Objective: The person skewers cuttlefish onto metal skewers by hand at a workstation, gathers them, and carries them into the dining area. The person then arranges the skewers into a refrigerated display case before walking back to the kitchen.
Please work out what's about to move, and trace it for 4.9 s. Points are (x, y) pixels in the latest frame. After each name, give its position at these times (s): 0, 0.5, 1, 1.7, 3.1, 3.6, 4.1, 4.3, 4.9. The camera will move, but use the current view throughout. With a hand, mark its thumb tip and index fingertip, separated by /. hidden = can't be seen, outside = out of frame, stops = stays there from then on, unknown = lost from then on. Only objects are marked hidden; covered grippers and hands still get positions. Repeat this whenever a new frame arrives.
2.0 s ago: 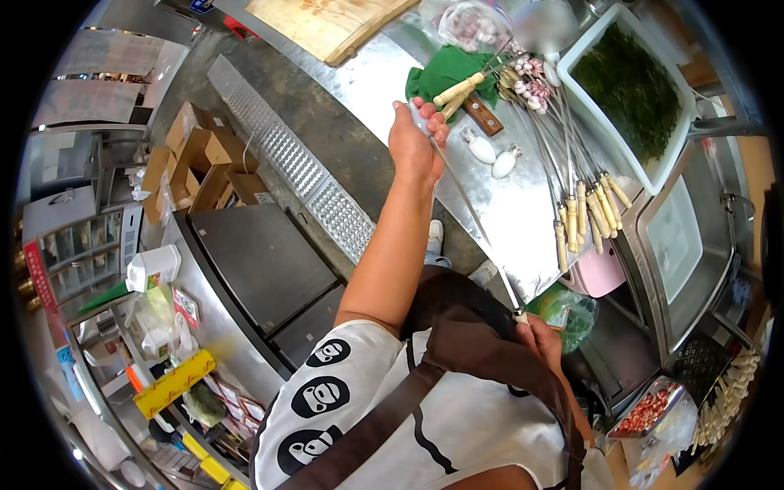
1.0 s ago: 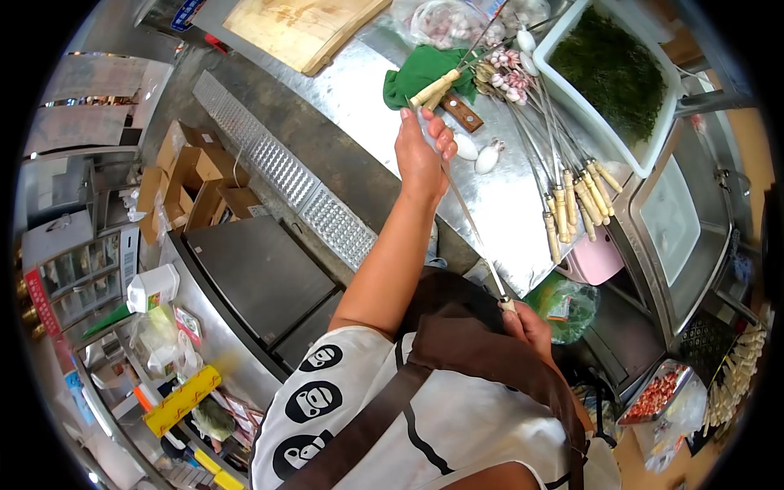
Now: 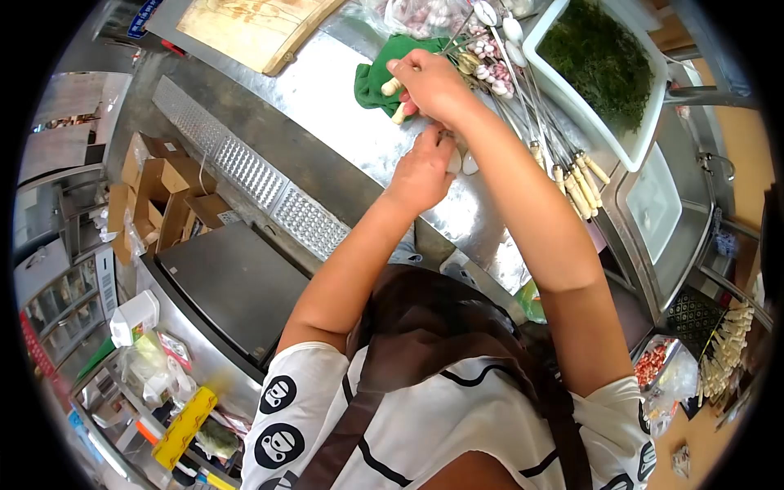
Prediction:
metal skewer with wooden handle: (439, 54) (525, 221) (484, 226) (475, 240) (470, 249) (470, 240) (546, 121) (550, 111) hidden
metal skewer with wooden handle: (438, 65) (438, 65) (438, 65) (438, 65) (438, 65) (438, 65) (438, 65) (438, 65) (446, 51)
small white cuttlefish: (452, 159) (430, 165) (404, 146) (383, 140) (408, 143) (420, 143) (517, 20) (515, 9) hidden
small white cuttlefish: (470, 163) (470, 163) (470, 163) (470, 163) (470, 163) (470, 163) (470, 163) (476, 137) (388, 159)
left hand: (449, 176)/(453, 139) (438, 156)/(427, 139) (375, 122)/(410, 118) (350, 121)/(386, 114) (380, 125)/(407, 128) (394, 125)/(422, 129) (486, 162)/(466, 137) (485, 156)/(467, 132) (377, 149)/(392, 141)
right hand: (392, 67)/(403, 82) (531, 301)/(550, 229) (543, 343)/(545, 325) (539, 343)/(545, 327) (507, 339)/(518, 320) (501, 327)/(510, 308) (554, 193)/(568, 177) (528, 145)/(548, 121) (405, 96)/(430, 65)

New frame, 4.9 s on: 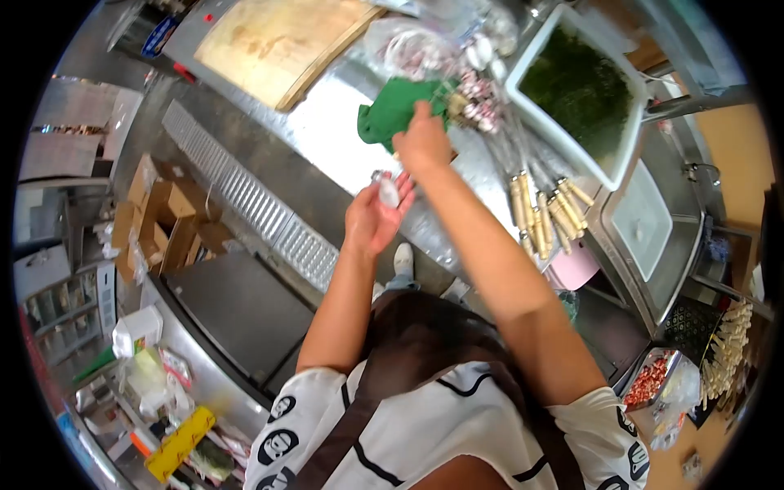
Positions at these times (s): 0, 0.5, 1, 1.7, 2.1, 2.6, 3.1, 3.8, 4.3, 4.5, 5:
metal skewer with wooden handle: (437, 93) (506, 208) (458, 252) (454, 253) (454, 255) (457, 256) (454, 255) (449, 246) stops
small white cuttlefish: (387, 191) (393, 172) (390, 159) (388, 158) (386, 158) (398, 164) (398, 163) (388, 151) stops
left hand: (377, 182)/(390, 175) (384, 155)/(395, 149) (369, 142)/(391, 138) (366, 141)/(392, 143) (365, 143)/(390, 146) (379, 149)/(403, 154) (383, 149)/(404, 155) (369, 136)/(389, 140) (373, 137)/(391, 142) (378, 136)/(393, 142) (365, 137)/(386, 138)
right hand: (401, 134)/(423, 106) (515, 296)/(513, 267) (512, 349)/(510, 341) (512, 345)/(504, 344) (515, 351)/(507, 351) (509, 346)/(502, 344) (503, 342)/(495, 339) (501, 339)/(492, 336) (507, 337)/(498, 330) stops

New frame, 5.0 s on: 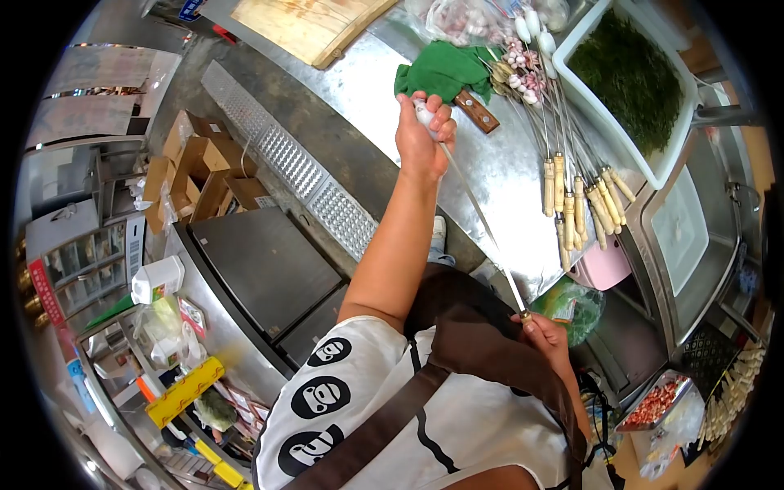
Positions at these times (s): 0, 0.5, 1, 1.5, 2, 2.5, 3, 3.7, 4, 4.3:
metal skewer with wooden handle: (483, 218) (478, 221) (478, 219) (479, 217) (478, 216) (526, 158) (539, 159) hidden hidden hidden
small white cuttlefish: (425, 116) (424, 120) (422, 117) (429, 119) (433, 119) (499, 69) (530, 58) hidden hidden hidden
small white cuttlefish: hidden hidden hidden hidden hidden hidden (696, 234) (703, 228) (721, 233) (715, 237)
left hand: (400, 96)/(422, 98) (403, 98)/(421, 102) (399, 97)/(418, 102) (406, 98)/(425, 106) (417, 97)/(433, 107) (458, 66)/(478, 63) (524, 102)/(515, 89) (703, 239)/(699, 220) (719, 221)/(714, 224) (717, 217)/(713, 225)
right hand: (527, 325)/(516, 320) (519, 323)/(509, 318) (520, 322)/(510, 316) (517, 319)/(507, 314) (511, 310)/(500, 306) (552, 241)/(560, 228) (683, 260)/(692, 256) (686, 229)/(684, 221) (721, 263)/(727, 250) (736, 340)/(742, 336)

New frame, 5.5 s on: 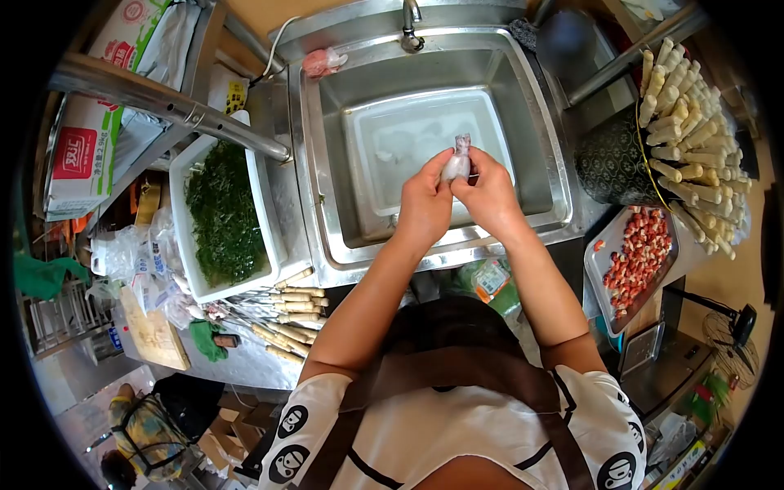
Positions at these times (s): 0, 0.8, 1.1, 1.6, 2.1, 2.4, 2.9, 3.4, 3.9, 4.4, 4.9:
metal skewer with wooden handle: hidden hidden hidden hidden hidden hidden hidden (513, 294) (406, 250) (400, 254) (394, 252)
small white cuttlefish: (457, 163) (440, 159) (438, 156) (429, 153) (389, 166) (379, 165) (339, 170) (317, 174) (323, 176) (312, 177) (305, 179)
left hand: (446, 184)/(450, 155) (431, 172)/(437, 158) (430, 169)/(434, 150) (427, 162)/(428, 148) (374, 142)/(390, 141) (362, 138)/(383, 137) (323, 152)/(340, 143) (298, 160)/(316, 152) (307, 162)/(320, 155) (299, 163)/(314, 158) (289, 167)/(305, 162)
right hand: (457, 179)/(457, 157) (442, 171)/(441, 157) (441, 165)/(441, 154) (434, 164)/(435, 153) (667, 177)/(679, 149) (689, 178)/(689, 173) unknown

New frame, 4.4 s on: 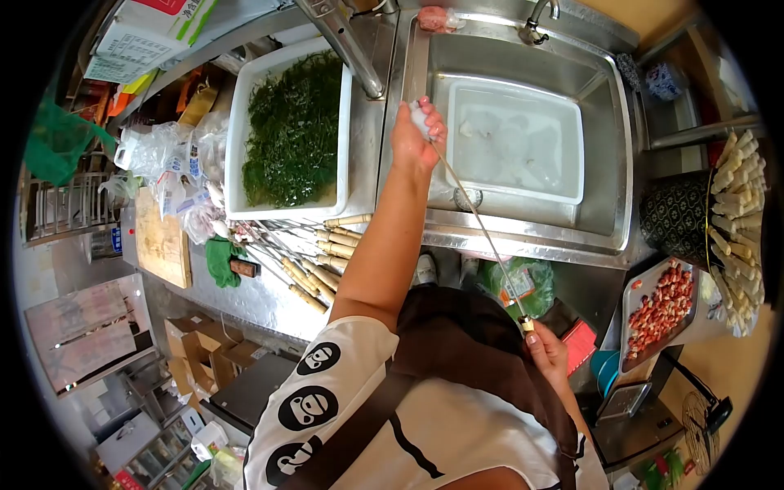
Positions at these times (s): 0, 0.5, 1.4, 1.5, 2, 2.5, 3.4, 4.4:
metal skewer with wooden handle: (483, 228) (475, 225) (468, 217) (467, 217) (464, 216) (462, 220) (443, 217) hidden
small white cuttlefish: (419, 120) (415, 119) (421, 124) (421, 124) (420, 130) (397, 140) (349, 166) hidden
left hand: (403, 102)/(424, 103) (395, 102)/(416, 102) (390, 106)/(420, 107) (392, 106)/(421, 109) (385, 104)/(414, 112) unknown
right hand: (530, 337)/(524, 319) (517, 333)/(516, 315) (506, 323)/(506, 306) (505, 322)/(506, 303) (504, 322)/(506, 303) (498, 321)/(498, 301) (488, 300)/(490, 284) (471, 142)/(469, 117)

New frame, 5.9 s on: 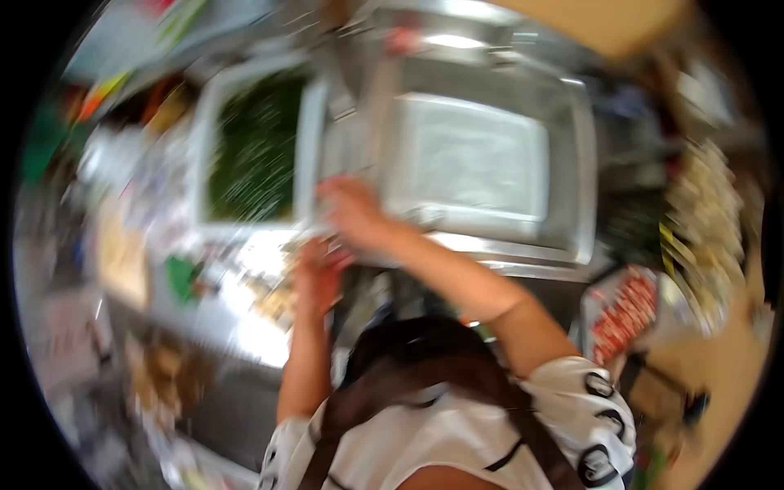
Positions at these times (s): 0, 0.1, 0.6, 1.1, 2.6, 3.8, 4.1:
metal skewer with wooden handle: hidden hidden hidden hidden (426, 270) (447, 251) (427, 256)
small white cuttlefish: (334, 250) (341, 246) (396, 211) (393, 217) (359, 175) (398, 172) (369, 192)
left hand: (308, 244)/(322, 239) (302, 241)/(318, 239) (381, 188)/(410, 191) (382, 197)/(406, 202) (338, 161)/(361, 164) (358, 192)/(342, 190) (341, 193)/(321, 201)
right hand: (334, 214)/(328, 194) (349, 216)/(350, 205) (693, 229)/(697, 221) unknown

